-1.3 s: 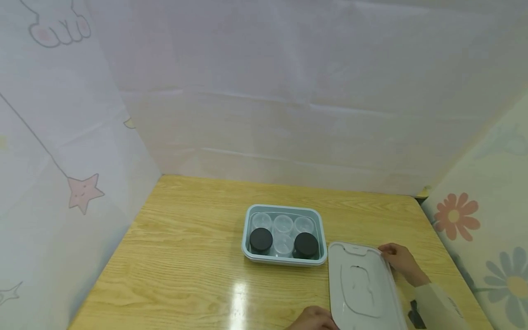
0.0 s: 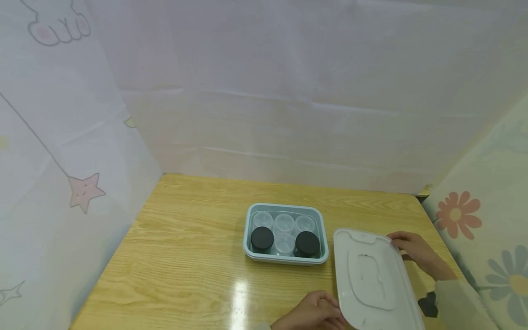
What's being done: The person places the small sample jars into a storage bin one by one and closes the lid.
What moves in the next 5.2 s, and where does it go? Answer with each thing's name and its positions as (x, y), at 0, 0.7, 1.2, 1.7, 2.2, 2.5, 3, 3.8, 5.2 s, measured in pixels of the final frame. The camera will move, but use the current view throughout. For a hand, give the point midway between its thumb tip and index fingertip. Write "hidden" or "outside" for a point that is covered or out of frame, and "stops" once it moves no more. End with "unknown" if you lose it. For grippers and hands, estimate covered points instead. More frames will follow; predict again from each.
white plastic bin lid: (375, 280) (351, 264) (330, 256) (309, 250) (297, 248) (292, 246) (284, 244) (284, 240) (288, 235)
left hand: (347, 312) (318, 279) (293, 260) (271, 247) (256, 240) (250, 239) (240, 234) (240, 234) (240, 229)
right hand: (395, 242) (386, 234) (375, 232) (358, 235) (349, 240) (346, 241) (339, 243) (341, 237) (350, 240)

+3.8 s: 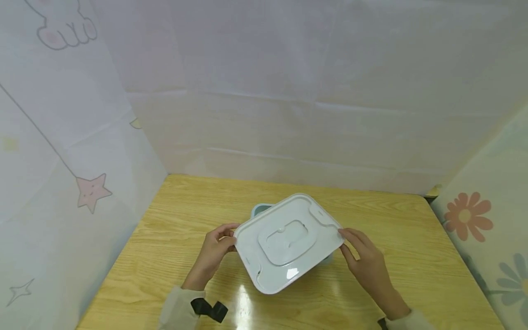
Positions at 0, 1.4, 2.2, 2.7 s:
right hand: (346, 238) (355, 242) (354, 246) unknown

